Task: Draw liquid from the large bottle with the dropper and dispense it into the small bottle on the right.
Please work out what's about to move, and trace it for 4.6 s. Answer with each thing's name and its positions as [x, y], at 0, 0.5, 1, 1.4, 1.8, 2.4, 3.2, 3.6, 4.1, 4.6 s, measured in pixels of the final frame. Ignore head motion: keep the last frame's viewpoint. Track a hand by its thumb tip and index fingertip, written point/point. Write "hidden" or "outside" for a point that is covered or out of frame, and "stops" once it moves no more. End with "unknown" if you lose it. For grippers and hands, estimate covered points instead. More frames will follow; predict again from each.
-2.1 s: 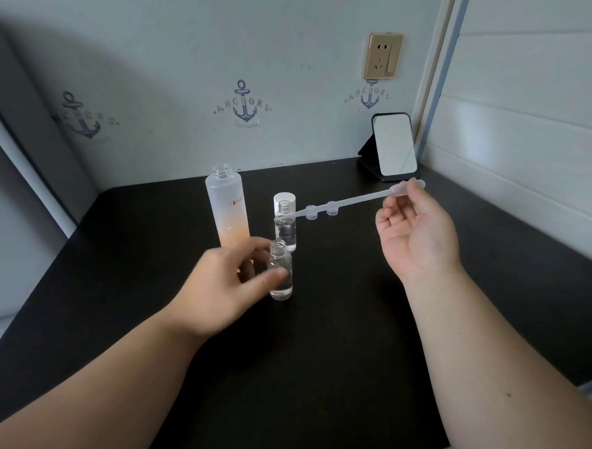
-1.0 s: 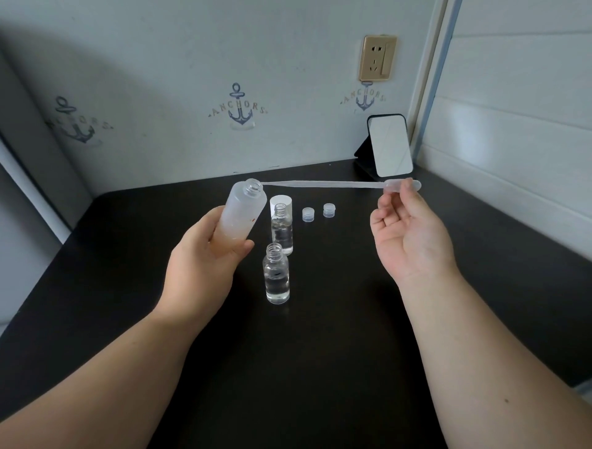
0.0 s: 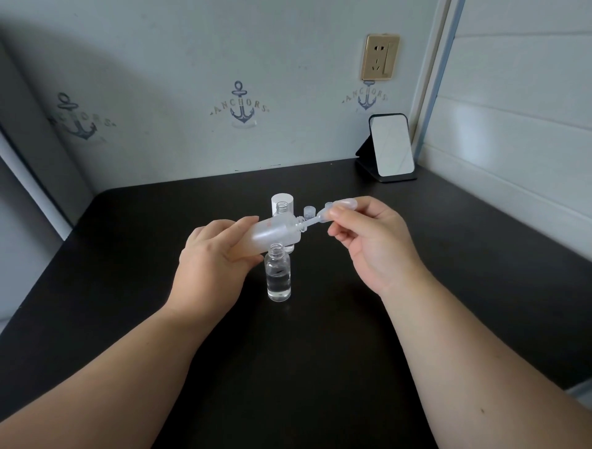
large frosted orange bottle: [256, 239] [256, 238] [255, 237] [246, 233] [233, 218] [228, 220] stops
plastic dropper: [307, 223] [305, 223] [307, 220] [343, 202] [353, 196] [353, 214] [352, 215] [355, 214] stops
left hand: [255, 253]/[253, 215] [256, 254]/[253, 216] [256, 253]/[251, 215] [249, 250]/[240, 212] [241, 236]/[234, 211] [251, 234]/[221, 208] [284, 282]/[281, 251] [285, 287]/[283, 269] stops
right hand: [330, 212]/[333, 209] [327, 214]/[326, 211] [344, 206]/[340, 204] [387, 189]/[381, 195] [401, 190]/[401, 194] [399, 190]/[405, 194] [401, 187]/[402, 194] [400, 186]/[398, 195] [400, 184]/[403, 190] [398, 186]/[402, 191]

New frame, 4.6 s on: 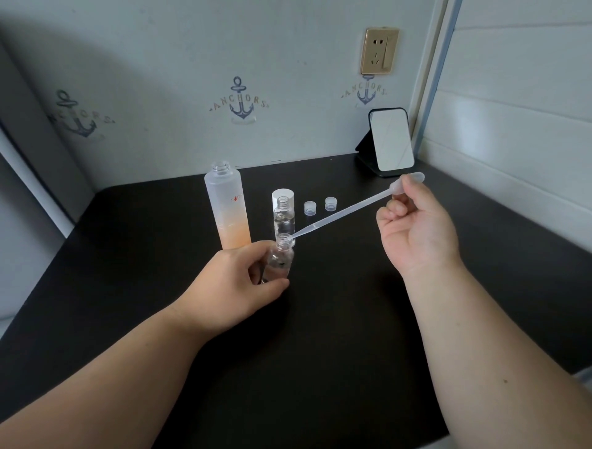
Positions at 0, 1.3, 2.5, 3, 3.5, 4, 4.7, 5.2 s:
large frosted orange bottle: [229, 213] [229, 213] [242, 216] [245, 226] [257, 232] stops
plastic dropper: [356, 206] [353, 200] [347, 178] [352, 191] [309, 217] [306, 218] [309, 217] [314, 209]
left hand: [284, 282]/[283, 265] [266, 258]/[274, 239] [250, 234]/[247, 211] [244, 243]/[241, 210] [255, 249]/[249, 212] [258, 248]/[253, 213] stops
right hand: [398, 179]/[402, 184] [400, 180]/[401, 183] [400, 175]/[403, 178] [395, 179]/[402, 181] [336, 205]/[337, 198] [326, 210]/[327, 202] [334, 202]/[336, 195] [352, 195]/[352, 189]

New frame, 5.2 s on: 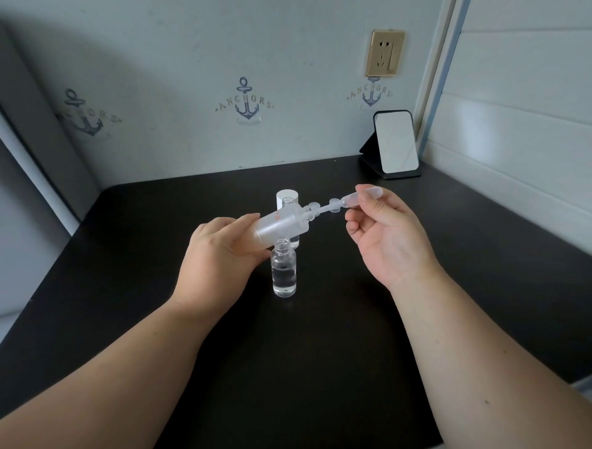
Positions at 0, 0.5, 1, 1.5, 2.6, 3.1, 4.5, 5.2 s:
large frosted orange bottle: [262, 232] [250, 225] [237, 213] [232, 213] stops
plastic dropper: [319, 210] [350, 193] [359, 194] [358, 208] [362, 207] [362, 208] [360, 211] [357, 195]
left hand: [265, 248]/[256, 213] [251, 241]/[240, 207] [253, 230]/[246, 216] [255, 229]/[225, 207] [292, 285]/[286, 273] [292, 286]/[289, 272] [293, 286]/[289, 272] [264, 241]/[270, 241]
right hand: [358, 197]/[357, 191] [398, 183]/[401, 188] [409, 184]/[410, 188] [405, 184]/[406, 188] [409, 178]/[411, 185] [408, 176]/[411, 187] [400, 180]/[409, 184] [407, 183]/[402, 183]

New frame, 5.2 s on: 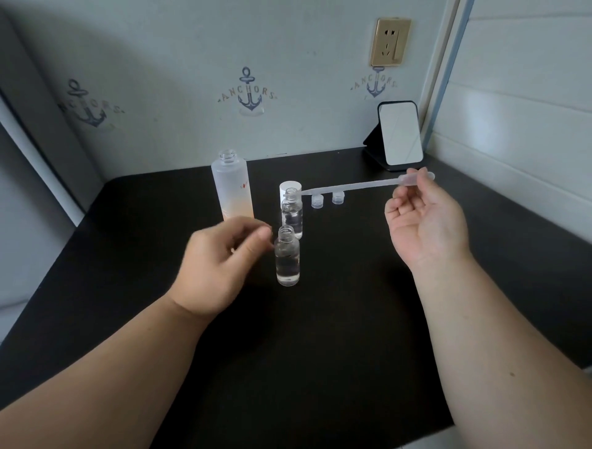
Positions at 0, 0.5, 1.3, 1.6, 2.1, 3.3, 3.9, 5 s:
large frosted orange bottle: [235, 200] [236, 204] [248, 206] [251, 217] [263, 221] [236, 202] [229, 203] [228, 200]
plastic dropper: [361, 185] [353, 176] [359, 172] [358, 184] [319, 205] [359, 176] [362, 197] [362, 197]
left hand: [268, 230]/[273, 230] [255, 218]/[234, 196] [254, 226]/[249, 198] [252, 234]/[246, 198] [261, 240]/[256, 201] [247, 219]/[238, 202] [244, 207]/[214, 190] [297, 274]/[293, 261]
right hand: [411, 173]/[406, 173] [405, 171]/[408, 171] [412, 167]/[413, 165] [400, 171]/[402, 171] [349, 195]/[350, 187] [414, 171]/[409, 172] [410, 171]/[405, 172] [407, 166]/[410, 174]

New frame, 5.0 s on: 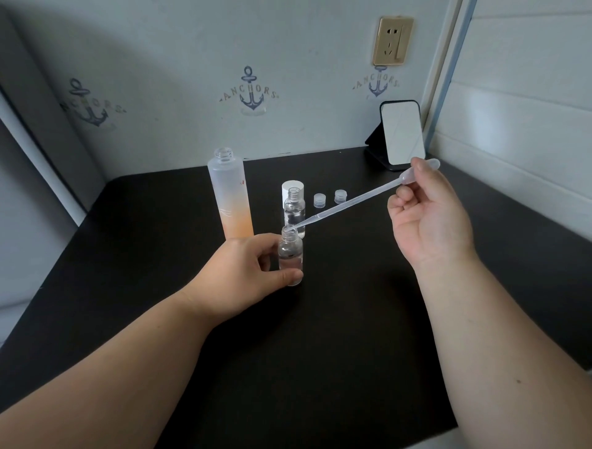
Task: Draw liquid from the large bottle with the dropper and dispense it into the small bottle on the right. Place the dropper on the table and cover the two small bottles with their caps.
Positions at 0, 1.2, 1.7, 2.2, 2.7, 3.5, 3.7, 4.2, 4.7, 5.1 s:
plastic dropper: [365, 196] [366, 202] [365, 193] [356, 206] [350, 251] [312, 286] [310, 287] [317, 289] [321, 294] [321, 294]
small clear bottle: [290, 256] [291, 256] [290, 248] [289, 231] stops
left hand: [300, 274]/[296, 261] [299, 273]/[298, 255] [299, 264]/[293, 251] [298, 247]/[284, 233] [249, 252]/[259, 243] [254, 239]/[258, 231] [259, 237]/[260, 222] [288, 236]/[268, 210] [299, 232]/[278, 217] [298, 233]/[284, 222]
right hand: [410, 165]/[414, 174] [407, 174]/[407, 166] [412, 176]/[409, 172] [411, 199]/[414, 190] [406, 240]/[404, 227] [369, 287]/[356, 272] [362, 300]/[352, 282] [359, 293]/[350, 261] [324, 216]/[324, 196] [321, 212]/[314, 194]

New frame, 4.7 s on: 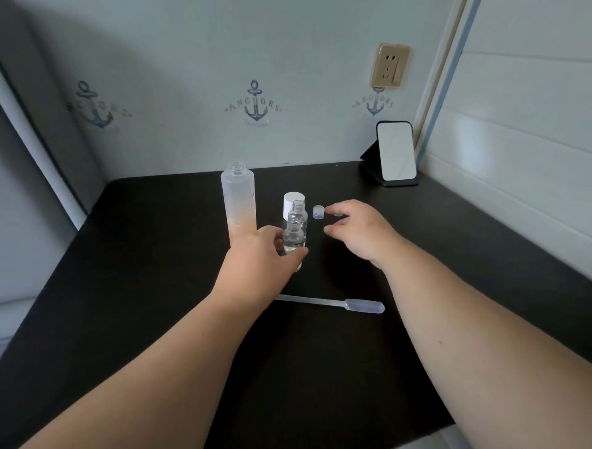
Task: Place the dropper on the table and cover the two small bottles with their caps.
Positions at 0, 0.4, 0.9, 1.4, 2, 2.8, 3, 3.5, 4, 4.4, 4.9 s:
small clear bottle: [294, 243] [294, 244] [297, 245] [301, 246] [307, 247] stops
small translucent cap: [318, 212] [319, 216] [317, 251] [330, 234] [319, 226] stops
left hand: [303, 243]/[281, 227] [301, 244]/[287, 232] [306, 248]/[292, 238] [309, 250]/[299, 239] [316, 255]/[313, 243] [316, 254]/[313, 246] [317, 255]/[316, 246] [318, 254]/[315, 247] [317, 254]/[314, 244] [318, 255]/[315, 241] [319, 254]/[316, 239]
right hand: [324, 228]/[324, 209] [320, 223]/[314, 206] [325, 245]/[308, 222] [325, 234]/[320, 225] [322, 230]/[312, 208] [309, 233]/[315, 217] [325, 225]/[314, 206] [324, 223]/[314, 211] [318, 228]/[311, 210] [318, 229]/[310, 213] [318, 230]/[310, 215]

